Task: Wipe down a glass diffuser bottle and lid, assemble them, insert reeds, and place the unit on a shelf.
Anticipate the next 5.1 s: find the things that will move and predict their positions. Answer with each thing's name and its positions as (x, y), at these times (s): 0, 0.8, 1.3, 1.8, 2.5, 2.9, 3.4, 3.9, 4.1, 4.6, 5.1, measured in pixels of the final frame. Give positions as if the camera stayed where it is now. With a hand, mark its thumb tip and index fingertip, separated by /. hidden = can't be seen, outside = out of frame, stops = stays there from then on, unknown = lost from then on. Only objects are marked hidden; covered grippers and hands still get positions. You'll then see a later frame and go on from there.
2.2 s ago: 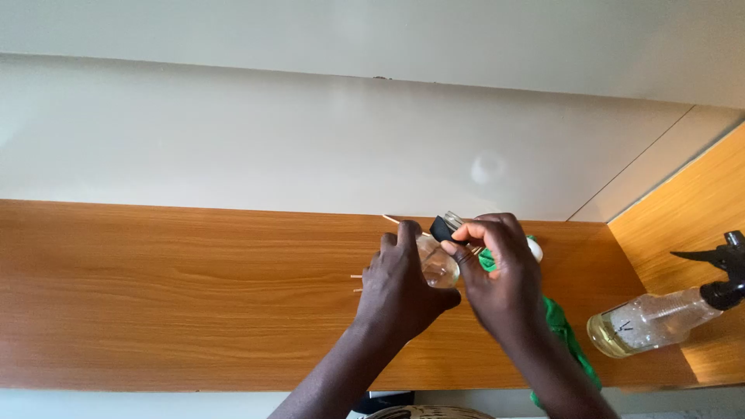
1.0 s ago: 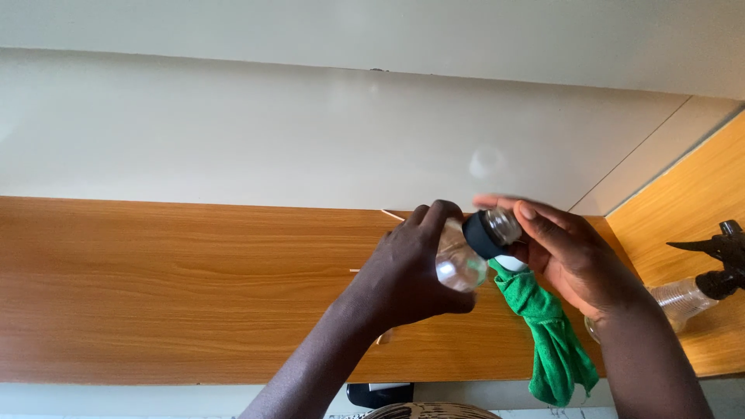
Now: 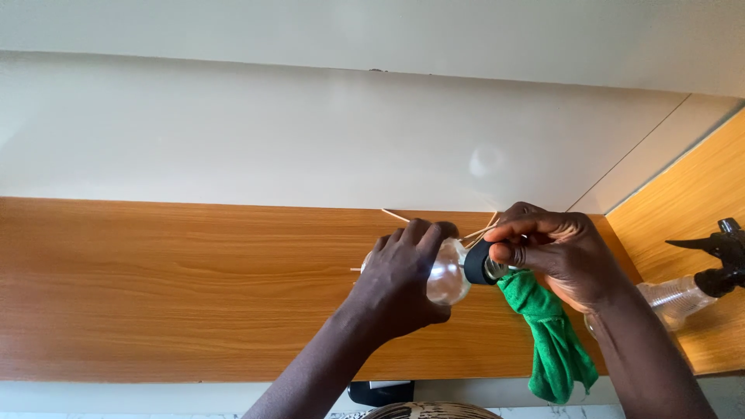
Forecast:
clear glass diffuser bottle: (435, 274) (458, 264) (397, 270) (374, 242) (352, 257) (358, 260) (366, 262) (373, 253) (372, 288) (368, 270) (402, 290)
black plastic collar ring: (480, 263) (490, 223) (473, 243) (473, 260) stops
white round diffuser lid: (508, 242) (508, 242) (508, 242) (508, 242) (419, 238) stops
green cloth: (547, 328) (547, 328) (547, 328) (547, 328) (547, 328) (547, 328) (566, 281) hidden (382, 232) (339, 235) (378, 217)
thin wooden reed stick: hidden hidden hidden (369, 239) (349, 253) (353, 250) (363, 254) (372, 244) hidden hidden hidden
left hand: (444, 319)/(452, 234) (483, 308)/(450, 224) (425, 269)/(389, 223) (405, 261)/(359, 211) (386, 272)/(335, 222) (390, 278)/(345, 229) (393, 282)/(349, 229) (395, 277)/(359, 234) (397, 273)/(361, 232) (403, 286)/(373, 231) (431, 316)/(407, 275)
right hand: (502, 254)/(495, 238) (501, 203)/(513, 193) (485, 232)/(488, 227) (504, 253)/(553, 225) (406, 252)/(425, 216) (496, 261)/(514, 233) (540, 241)/(554, 252) (554, 168)/(524, 148) (380, 245)/(381, 219) (379, 215)/(388, 204) (425, 206)/(435, 233)

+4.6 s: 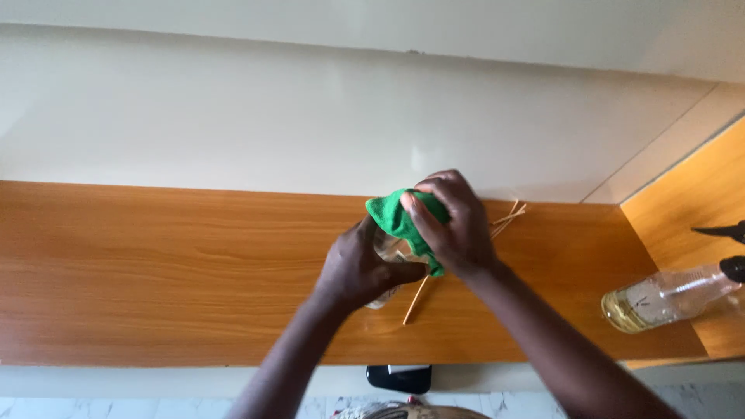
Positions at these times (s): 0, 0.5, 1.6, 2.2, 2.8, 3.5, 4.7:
clear glass diffuser bottle: (391, 258) (431, 279) (500, 228) (526, 259) (515, 263) (490, 252) (350, 270)
green cloth: (405, 221) (469, 205) (744, 193) outside (697, 205) (642, 178) (239, 207)
thin wooden reed stick: hidden hidden hidden hidden (528, 240) hidden (385, 253)
left hand: (428, 275)/(396, 219) (463, 305)/(433, 264) (496, 283)/(486, 201) (468, 240)/(519, 243) (529, 281)/(482, 235) (532, 272)/(482, 238) (322, 231)/(407, 272)
right hand: (407, 203)/(416, 193) (458, 195)/(465, 222) (560, 166)/(540, 180) (598, 158)/(579, 182) (545, 170)/(538, 196) (523, 153)/(511, 179) (441, 206)/(370, 166)

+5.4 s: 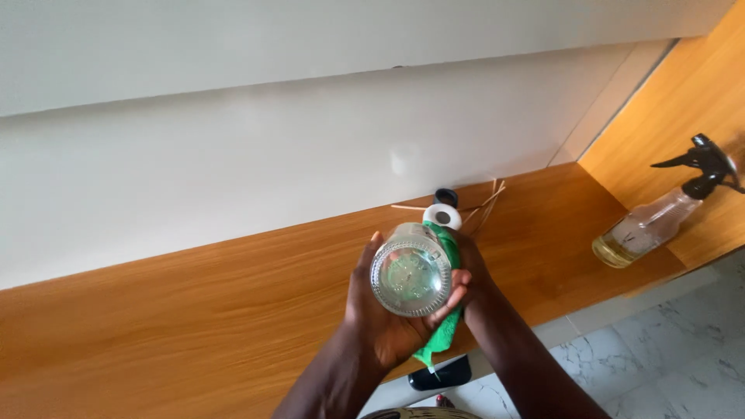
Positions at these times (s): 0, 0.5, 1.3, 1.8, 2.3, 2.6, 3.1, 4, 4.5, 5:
clear glass diffuser bottle: (412, 272) (435, 215) (491, 226) (498, 229) (467, 243) (452, 235) (449, 218) (498, 233) (523, 248) (526, 261)
green cloth: (447, 305) (490, 265) (500, 189) (538, 182) (522, 230) (482, 243) (458, 267) (573, 193) (573, 258) (573, 224)
left hand: (373, 240)/(446, 254) (410, 198)/(458, 185) (475, 189)/(509, 210) (468, 206)/(452, 216) (414, 238)/(511, 255) (425, 238)/(478, 251) (414, 226)/(452, 241) (497, 224)/(482, 211) (473, 225)/(540, 232) (471, 242)/(500, 229)
right hand: (456, 228)/(427, 228) (496, 206)/(497, 207) (507, 157)/(469, 168) (537, 162)/(505, 163) (516, 173)/(450, 181) (503, 192)/(459, 188) (453, 277)/(443, 232) (625, 186)/(584, 158) (590, 218)/(560, 239) (596, 184)/(520, 183)

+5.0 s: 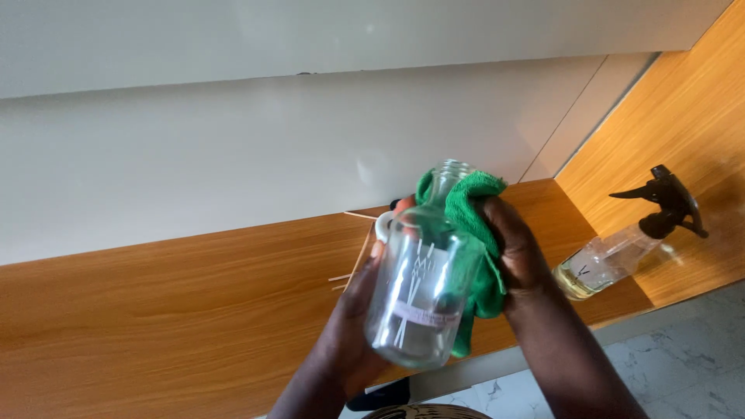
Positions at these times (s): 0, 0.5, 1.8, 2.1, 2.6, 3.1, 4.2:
clear glass diffuser bottle: (424, 279) (358, 281) (375, 235) (394, 232) (362, 216) (328, 214) (235, 223)
green cloth: (475, 242) (389, 258) (414, 241) (427, 266) (404, 227) (374, 284) (284, 298)
left hand: (363, 254)/(413, 240) (326, 260)/(367, 247) (320, 207)/(385, 206) (349, 203)/(378, 227) (349, 179)/(370, 184) (368, 213)/(312, 187) (174, 206)/(223, 203)
right hand: (498, 199)/(429, 191) (390, 224)/(372, 216) (439, 237)/(410, 220) (452, 238)/(426, 222) (417, 197)/(393, 189) (398, 227)/(362, 221) (295, 271)/(299, 266)

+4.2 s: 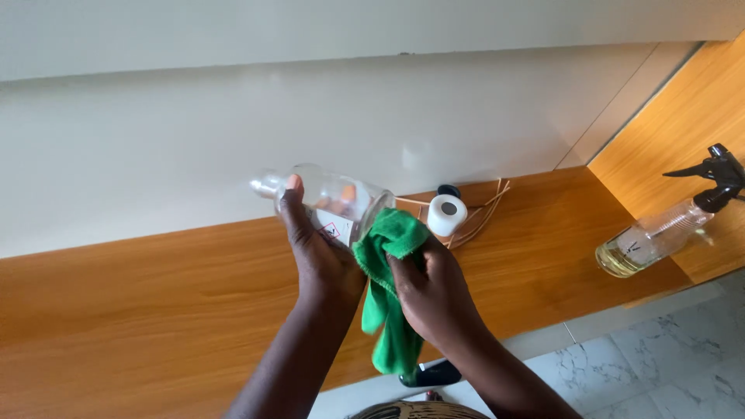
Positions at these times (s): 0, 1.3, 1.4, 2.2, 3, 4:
clear glass diffuser bottle: (332, 205) (445, 274) (445, 279) (391, 219) stops
white round diffuser lid: hidden hidden hidden (463, 213) (459, 212) (496, 243)
green cloth: (390, 277) (473, 201) (467, 206) (566, 212) (551, 228) (551, 228)
left hand: (287, 185)/(313, 185) (466, 276)/(449, 237) (473, 284)/(449, 246) (417, 233)/(356, 197) (413, 231)/(359, 197) (445, 216)/(472, 231)
right hand: (388, 252)/(386, 248) (462, 186)/(467, 188) (454, 192)/(463, 202) (552, 192)/(570, 190) (460, 236)/(472, 204) (525, 238)/(497, 227)

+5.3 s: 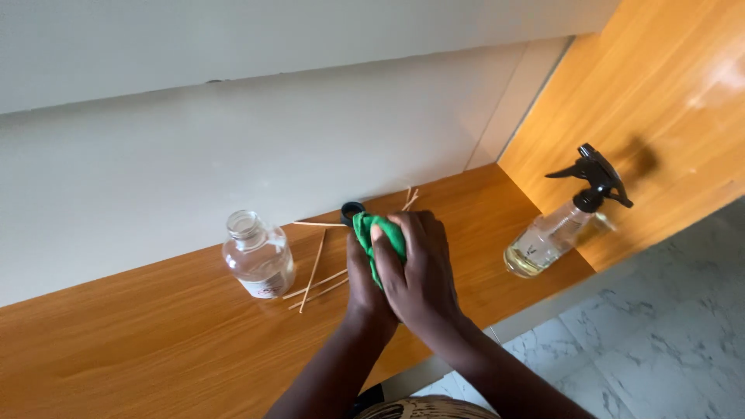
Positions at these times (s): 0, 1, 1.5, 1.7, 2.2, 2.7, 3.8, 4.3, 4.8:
white round diffuser lid: hidden hidden (406, 251) (407, 236) (407, 243) (407, 250) (378, 203) (386, 216) (378, 209)
green cloth: (380, 242) (378, 234) (420, 239) (434, 211) (419, 237) (431, 259) (434, 260) (427, 248) (426, 244)
left hand: (355, 219)/(390, 227) (412, 257)/(413, 232) (439, 280)/(394, 187) (442, 267)/(369, 159) (436, 237)/(388, 150) (438, 271)/(431, 196) (420, 237)/(384, 137) (421, 244)/(403, 177) (422, 241)/(401, 171)
right hand: (376, 233)/(389, 217) (375, 231)/(380, 191) (414, 191)/(424, 172) (436, 165)/(431, 168) (428, 218)/(431, 178) (423, 237)/(416, 201) (473, 199)/(437, 197) (432, 211)/(422, 205) (425, 224)/(411, 207)

